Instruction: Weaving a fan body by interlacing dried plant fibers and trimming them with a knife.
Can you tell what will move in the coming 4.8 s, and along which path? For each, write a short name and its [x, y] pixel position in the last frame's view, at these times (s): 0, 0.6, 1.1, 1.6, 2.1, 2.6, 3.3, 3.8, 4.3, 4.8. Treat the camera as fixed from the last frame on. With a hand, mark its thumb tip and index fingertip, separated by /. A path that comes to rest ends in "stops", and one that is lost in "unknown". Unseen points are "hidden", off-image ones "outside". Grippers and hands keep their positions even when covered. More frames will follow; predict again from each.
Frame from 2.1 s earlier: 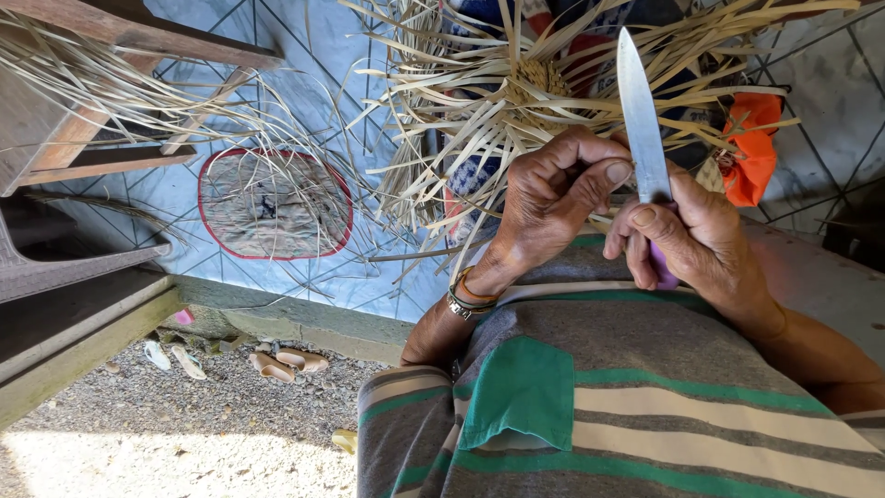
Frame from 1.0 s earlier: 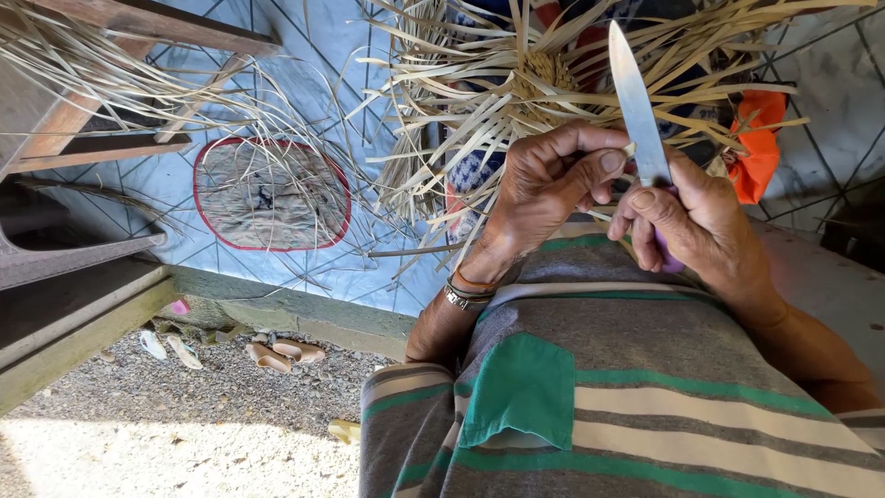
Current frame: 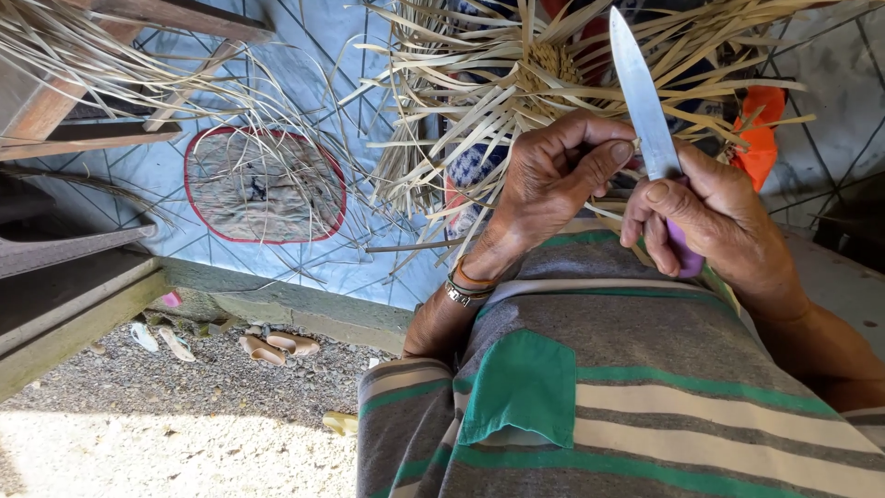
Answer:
knife with purple handle: [655, 142] [656, 142] [652, 144] [650, 148] [635, 150] [724, 91] [716, 97] [732, 94] [743, 97] [781, 90]
long dried fiber strip: [637, 145] [638, 146] [634, 144] [634, 144] [631, 149] [654, 167] [644, 147] [660, 144] [661, 153] [689, 141]
left hand: [622, 157]/[632, 140] [624, 156]/[635, 142] [623, 157]/[630, 142] [623, 157]/[630, 144] [624, 156]/[634, 138] [635, 180]/[637, 157] [649, 155]/[625, 167] [642, 162]/[637, 155] [647, 170]/[644, 173] [656, 174]/[630, 189]
right hand: [655, 188]/[625, 157] [656, 187]/[632, 170] [649, 191]/[621, 154] [643, 192]/[620, 147] [627, 191]/[637, 117] [670, 165]/[660, 166] [656, 154]/[648, 158] [690, 137]/[678, 132] [687, 146]/[681, 140] [727, 127]/[720, 121]

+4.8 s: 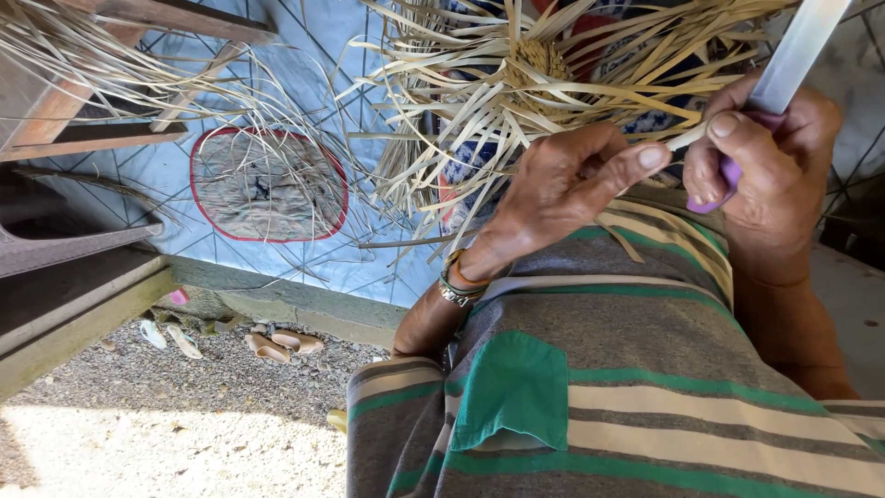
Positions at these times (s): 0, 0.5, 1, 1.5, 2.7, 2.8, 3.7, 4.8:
knife with purple handle: [777, 86] [786, 98] [821, 88] [793, 110] [799, 76] [837, 55] [874, 95] outside
partly woven fiber fan: [536, 62] [536, 62] [536, 62] [536, 62] [536, 62] [536, 62] [536, 62] [509, 75]
long dried fiber strip: [684, 138] [669, 140] [684, 133] [665, 139] [638, 140] [637, 123] [741, 116] outside
left hand: [650, 172]/[625, 188] [645, 169]/[635, 177] [636, 194]/[614, 174] [642, 166]/[638, 171] [547, 201]/[538, 214] [509, 206]/[503, 217] [679, 147]/[679, 147] [500, 42]/[501, 41]
right hand: [723, 124]/[716, 118] [677, 138]/[680, 138] [757, 91]/[764, 96] [682, 132]/[688, 133] [740, 81]/[775, 80] [801, 51]/[812, 46] [834, 82]/[851, 85] outside

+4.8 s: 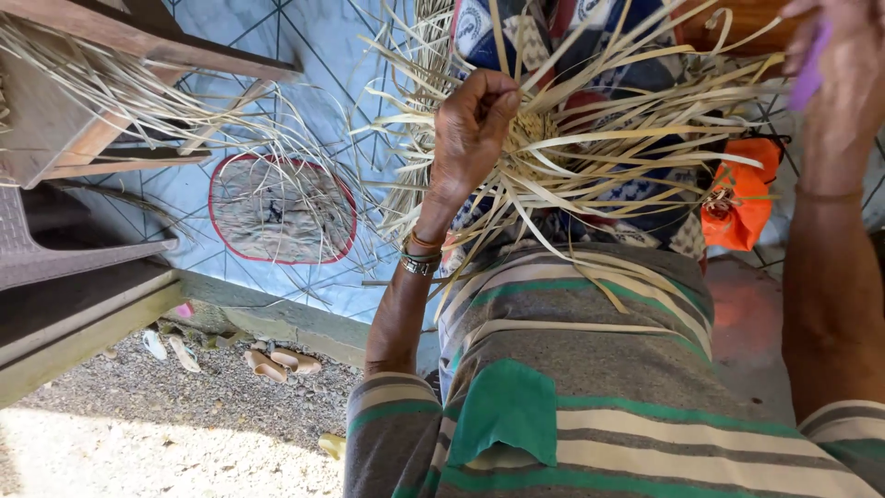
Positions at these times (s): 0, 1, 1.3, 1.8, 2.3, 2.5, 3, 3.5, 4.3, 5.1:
knife with purple handle: [816, 48] [762, 14] [612, 69] [613, 81] outside outside outside outside [648, 40] [624, 24]
partly woven fiber fan: [526, 131] [535, 125] [555, 131] [550, 130] [533, 133] [531, 137] [544, 131] stops
long dried fiber strip: [636, 44] [652, 29] [659, 25] [654, 23] [625, 54] [651, 36] [709, 31] [646, 20] [403, 51] [510, 62]
left hand: [519, 98]/[519, 97] [523, 107]/[527, 91] [578, 102]/[583, 106] [590, 98]/[597, 100] [507, 123]/[516, 121] [491, 126]/[503, 122] [466, 125]/[474, 124] [387, 69]/[393, 77] outside [582, 35]/[599, 26]
right hand: [860, 17]/[811, 6] outside/[713, 28] [596, 75]/[591, 74] [602, 82]/[592, 105] outside/[726, 10] outside outside outside [629, 38]/[608, 74] [620, 10]/[613, 60]

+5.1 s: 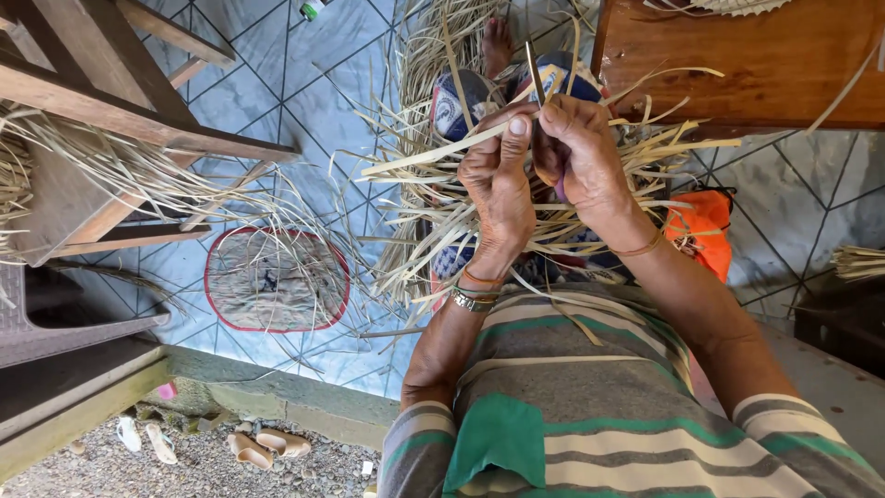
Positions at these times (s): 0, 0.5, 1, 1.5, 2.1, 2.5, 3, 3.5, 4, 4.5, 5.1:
knife with purple handle: [545, 118] [556, 111] [557, 108] [654, 98] [745, 89] [738, 84] [733, 84] [724, 84] stops
partly woven fiber fan: [506, 191] [506, 191] [506, 191] [506, 191] [499, 198] [496, 206] [494, 201] [491, 205] [499, 217] stops
long dried fiber strip: [470, 140] [479, 135] [417, 142] hidden hidden hidden hidden hidden hidden hidden hidden
left hand: [522, 121]/[534, 114] [440, 153]/[448, 150] [298, 188]/[312, 191] [237, 192]/[199, 165] [479, 181]/[470, 198] [468, 198]/[461, 201] [470, 196]/[469, 201] [464, 198]/[465, 205] [478, 202]/[479, 206] [474, 203]/[475, 205] [479, 202]/[483, 195]
right hand: [552, 101]/[552, 135] [562, 99]/[557, 133] [568, 84]/[563, 123] [650, 109]/[646, 115] [733, 70]/[732, 72] [725, 62]/[728, 64] unknown

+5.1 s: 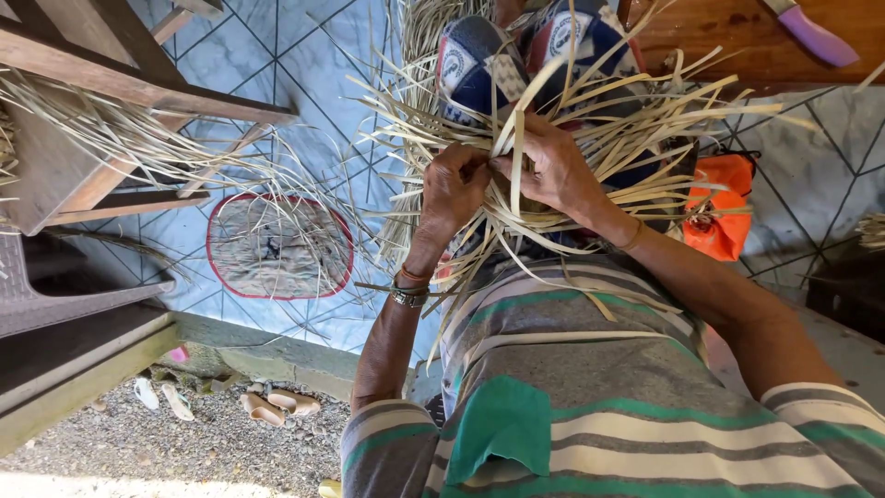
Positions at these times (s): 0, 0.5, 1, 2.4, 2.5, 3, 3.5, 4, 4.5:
partly woven fiber fan: [512, 177] [508, 180] [505, 181] [527, 178] [527, 182] [525, 167] [523, 177] [526, 177] [518, 135]
left hand: [486, 165]/[492, 157] [464, 170]/[476, 163] [469, 160]/[483, 162] [503, 175]/[506, 180] [499, 176]/[502, 180] [501, 176]/[499, 177] [494, 169]/[499, 185] [500, 172]/[498, 192] [495, 140]/[502, 153]
right hand: [497, 165]/[502, 151] [496, 161]/[494, 160] [493, 165]/[493, 159] [491, 97]/[493, 92] [499, 109]/[500, 100] [529, 160]/[532, 148] [535, 179]/[534, 179] [513, 232]/[510, 200] [542, 170]/[514, 152]

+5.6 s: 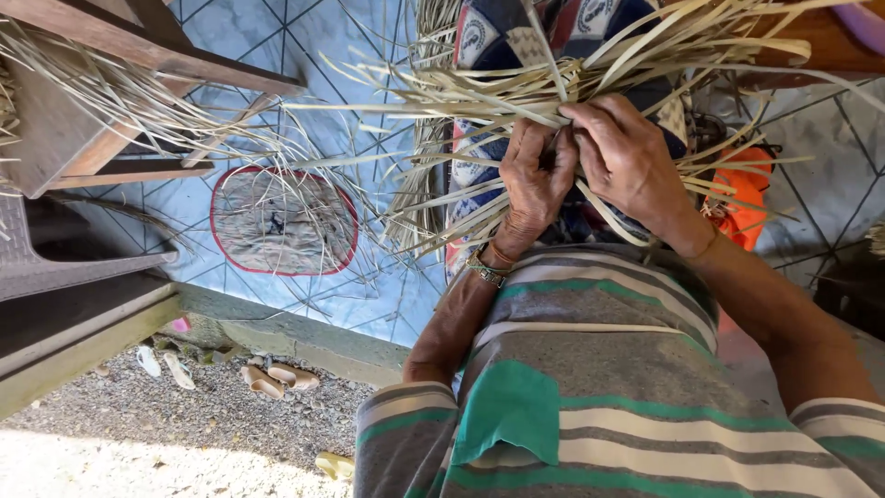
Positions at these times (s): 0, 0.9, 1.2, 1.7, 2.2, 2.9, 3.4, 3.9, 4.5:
partly woven fiber fan: [566, 100] [583, 118] [580, 126] [541, 117] [546, 119] [574, 130] [563, 126] [554, 112] [532, 114]
left hand: [568, 137]/[561, 123] [575, 127]/[571, 130] [575, 145]/[563, 142] [515, 131]/[519, 130] [524, 138]/[524, 137] [550, 145]/[550, 149] [530, 152]/[535, 151] [511, 149]/[510, 156] [495, 152]/[496, 157]
right hand: [578, 137]/[566, 106] [557, 280]/[556, 270] [500, 274]/[502, 260] [565, 141]/[557, 107] [596, 117]/[593, 98] [600, 131]/[589, 103] [556, 161]/[554, 104] [547, 160]/[551, 120] [540, 157]/[514, 131]

